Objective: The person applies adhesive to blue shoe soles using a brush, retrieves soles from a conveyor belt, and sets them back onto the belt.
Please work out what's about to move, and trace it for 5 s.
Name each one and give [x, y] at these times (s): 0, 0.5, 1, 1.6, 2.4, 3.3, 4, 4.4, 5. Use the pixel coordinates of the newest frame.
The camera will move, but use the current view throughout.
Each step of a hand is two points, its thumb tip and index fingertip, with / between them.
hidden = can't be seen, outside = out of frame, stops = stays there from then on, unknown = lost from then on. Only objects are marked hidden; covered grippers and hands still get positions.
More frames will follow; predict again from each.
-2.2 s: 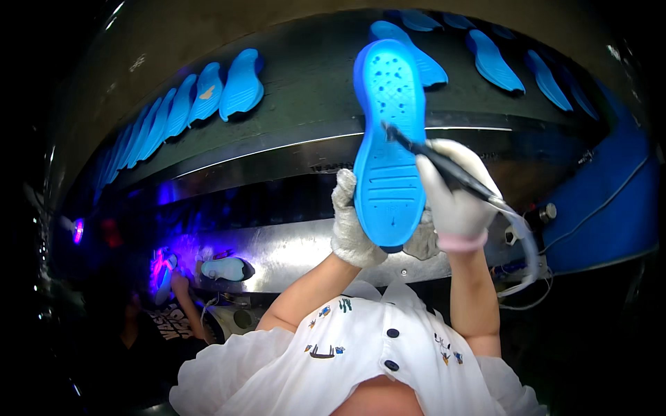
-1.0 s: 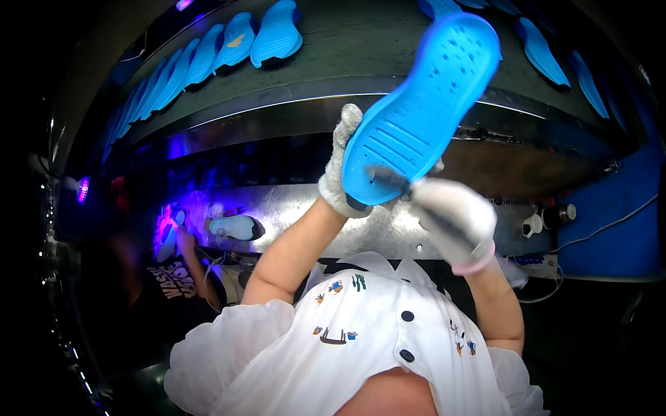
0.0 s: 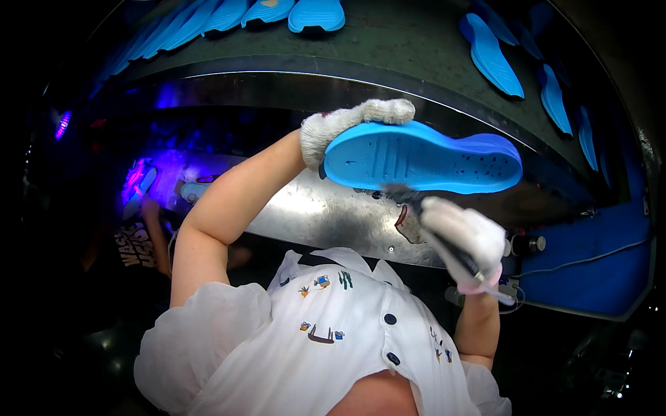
black adhesive brush with hose: [437, 235] [464, 229] [481, 207] [488, 199] [396, 217] [370, 234] [384, 236] [393, 230] [422, 243]
blue shoe sole: [421, 159] [418, 146] [520, 63] stops
blue shoe sole: [316, 14] [316, 14] [316, 14] [303, 61] [361, 115] [388, 118] [401, 164] [395, 166] [379, 155]
left hand: [391, 97]/[406, 111] [387, 92]/[402, 125] [421, 41]/[409, 9] [182, 87]/[228, 64] [289, 126]/[387, 127] [308, 113]/[406, 126] [361, 99]/[392, 131] [375, 96]/[402, 122] [348, 86]/[375, 101]
right hand: [431, 236]/[426, 219] [446, 223]/[452, 205] [474, 212]/[482, 198] [494, 200]/[490, 191] [385, 198]/[388, 180] [370, 234]/[362, 216] [379, 240]/[368, 227] [387, 238]/[381, 224] [418, 236]/[414, 216]

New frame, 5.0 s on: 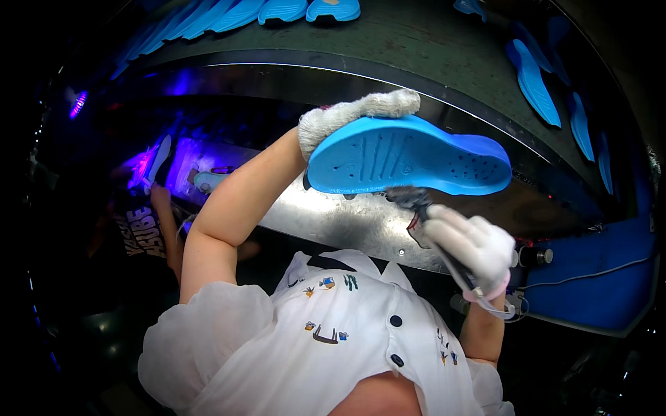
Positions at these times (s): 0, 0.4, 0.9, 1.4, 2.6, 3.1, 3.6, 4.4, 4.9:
black adhesive brush with hose: [442, 245] [486, 224] [489, 215] [491, 209] [440, 192] [403, 263] [417, 242] [447, 235] [444, 245]
blue shoe sole: [408, 159] [467, 54] [492, 57] stops
blue shoe sole with tan patch: [333, 8] [333, 8] [333, 8] [357, 72] [411, 145] [409, 136] [437, 176] [426, 174] [417, 163]
left hand: [384, 90]/[405, 106] [414, 18]/[463, 69] [317, 30]/[314, 23] [276, 64]/[372, 97] [325, 135]/[409, 141] [347, 112]/[431, 137] [407, 123]/[425, 151] [411, 110]/[422, 129] [394, 101]/[411, 121]
right hand: [438, 238]/[437, 220] [464, 227]/[478, 209] [483, 212]/[489, 203] [497, 206]/[493, 197] [430, 192]/[437, 176] [392, 248]/[397, 234] [398, 248]/[397, 233] [434, 236]/[438, 218] [445, 243]/[444, 223]

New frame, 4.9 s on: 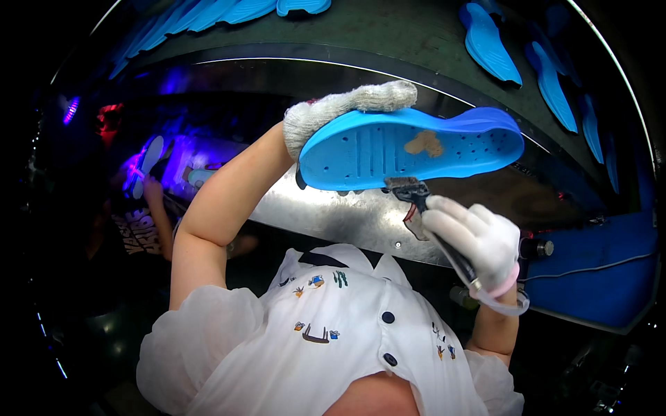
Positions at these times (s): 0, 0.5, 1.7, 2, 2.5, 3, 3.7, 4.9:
black adhesive brush with hose: [439, 234] [435, 244] [497, 209] [497, 213] [502, 149] [470, 247] [477, 201] [470, 212]
blue shoe sole with tan patch: [411, 149] [424, 140] [524, 62] stops
blue shoe sole: [303, 5] [303, 5] [317, 9] [277, 75] [424, 145] [471, 184] [432, 132] [461, 127]
left hand: [385, 85]/[405, 107] [368, 80]/[413, 102] [302, 45]/[287, 37] [224, 92]/[250, 62] [347, 130]/[437, 156] [404, 157]/[452, 189] [387, 113]/[414, 127] [404, 83]/[473, 134]
right hand: [441, 232]/[439, 211] [416, 246]/[420, 231] [499, 207]/[499, 200] [502, 210]/[499, 202] [484, 145]/[490, 142] [473, 209]/[488, 211] [460, 180]/[468, 183] [447, 209]/[463, 203]

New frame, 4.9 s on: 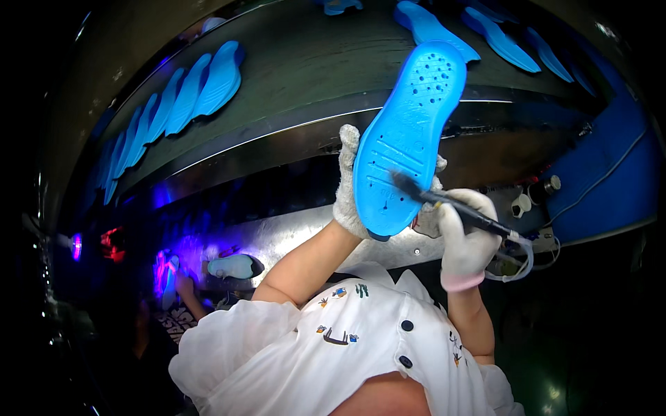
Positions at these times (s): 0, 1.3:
black adhesive brush with hose: [456, 210] [379, 256]
blue shoe sole: [406, 140] [375, 185]
left hand: [338, 127]/[426, 134] [330, 135]/[354, 144]
right hand: [433, 218]/[446, 205] [378, 259]/[372, 252]

